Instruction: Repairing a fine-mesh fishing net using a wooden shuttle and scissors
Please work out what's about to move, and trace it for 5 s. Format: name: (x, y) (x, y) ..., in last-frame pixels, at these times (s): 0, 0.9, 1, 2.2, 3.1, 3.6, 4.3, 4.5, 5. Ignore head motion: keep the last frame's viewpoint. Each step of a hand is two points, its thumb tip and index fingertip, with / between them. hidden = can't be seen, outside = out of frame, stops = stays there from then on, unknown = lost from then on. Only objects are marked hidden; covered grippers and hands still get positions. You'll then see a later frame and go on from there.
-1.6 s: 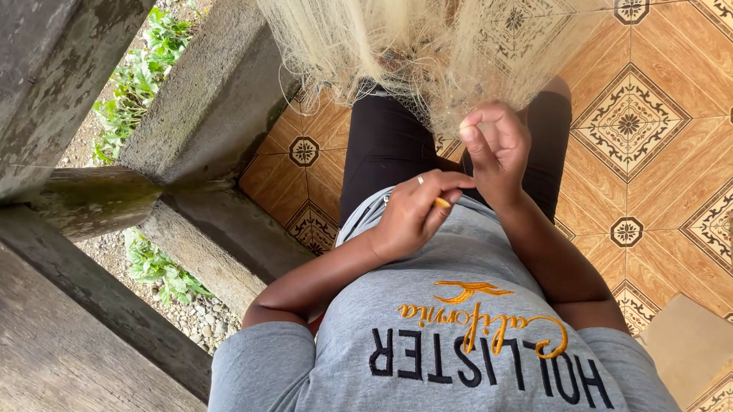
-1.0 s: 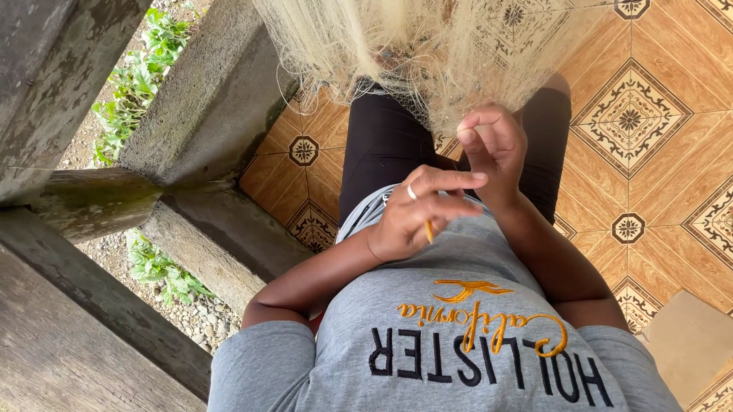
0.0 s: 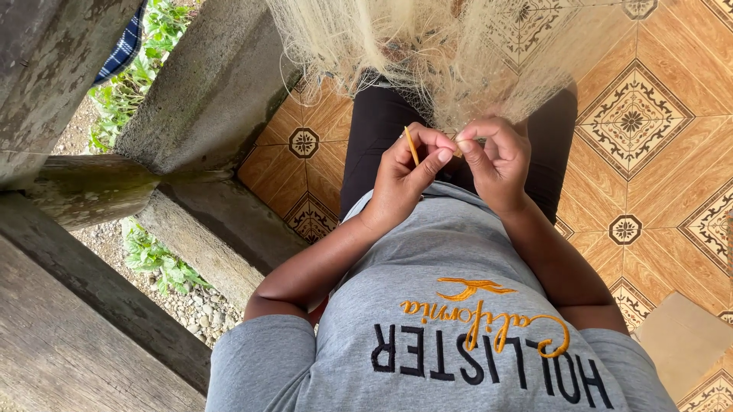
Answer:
wooden netting shuttle: (415, 158) (415, 154) (417, 153) (428, 159) (454, 162) (455, 157) (450, 149) (446, 155) (506, 197)
cream fine-mesh fishing net: (433, 48) (432, 47) (433, 46) (447, 36) (445, 41) (443, 41) (439, 43) stops
left hand: (448, 152)/(451, 145) (448, 149)/(449, 148) (450, 152)/(449, 151) (446, 180)/(446, 111) (456, 168)/(466, 141) (453, 163)/(466, 136) (452, 149)/(463, 139) (466, 156)/(484, 154) (520, 220)/(526, 228)
right hand: (461, 138)/(461, 138) (456, 143)/(456, 144) (455, 145)/(453, 146) (478, 140)/(480, 143) (479, 135)/(483, 140) (474, 138)/(478, 142) (468, 147)/(472, 146) (456, 152)/(466, 153) (464, 148)/(473, 145)

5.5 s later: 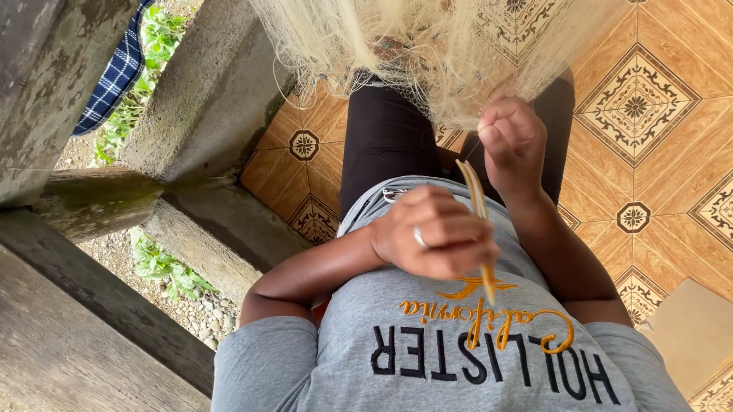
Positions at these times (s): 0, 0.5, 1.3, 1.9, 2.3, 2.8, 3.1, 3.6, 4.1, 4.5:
wooden netting shuttle: (482, 227) (401, 145) (443, 167) (402, 131) (405, 137) (410, 145) (415, 144) (424, 145) (432, 146) (457, 179)
cream fine-mesh fishing net: (426, 48) (420, 53) (414, 52) (416, 52) (417, 53) (408, 50) (407, 44) (400, 37) (396, 33) (403, 33)
left hand: (489, 249)/(496, 250) (386, 155)/(383, 143) (434, 159)/(454, 145) (442, 126)/(459, 125) (439, 132)/(455, 128) (444, 144)/(460, 128) (440, 140)/(459, 124) (451, 142)/(466, 128) (456, 144)/(466, 130) (483, 189)/(502, 168)
right hand: (482, 123)/(481, 127) (484, 130)/(482, 130) (497, 129)/(487, 129) (490, 130)/(483, 130) (496, 129)/(487, 129) (502, 132)/(494, 134) (501, 131)/(493, 135) (497, 129)/(489, 132) (484, 130)/(480, 133) (492, 112)/(491, 114)

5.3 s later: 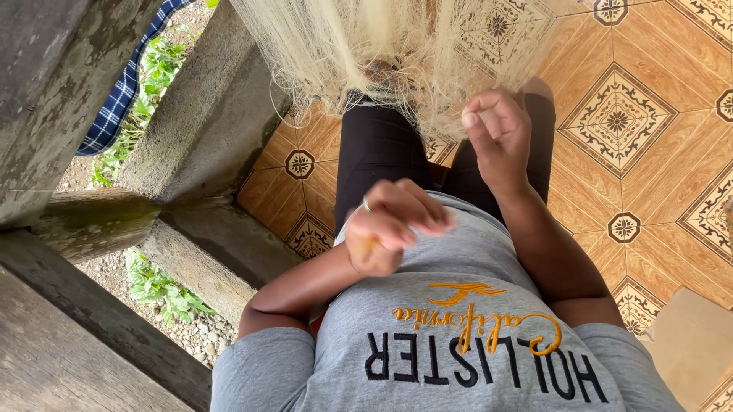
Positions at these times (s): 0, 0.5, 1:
wooden netting shuttle: (369, 243) (414, 165) (401, 203)
left hand: (396, 241)/(414, 242) (435, 171)/(432, 140) (422, 199)/(427, 202)
right hand: (467, 112)/(466, 113) (463, 121)/(465, 121) (461, 127)/(462, 130)

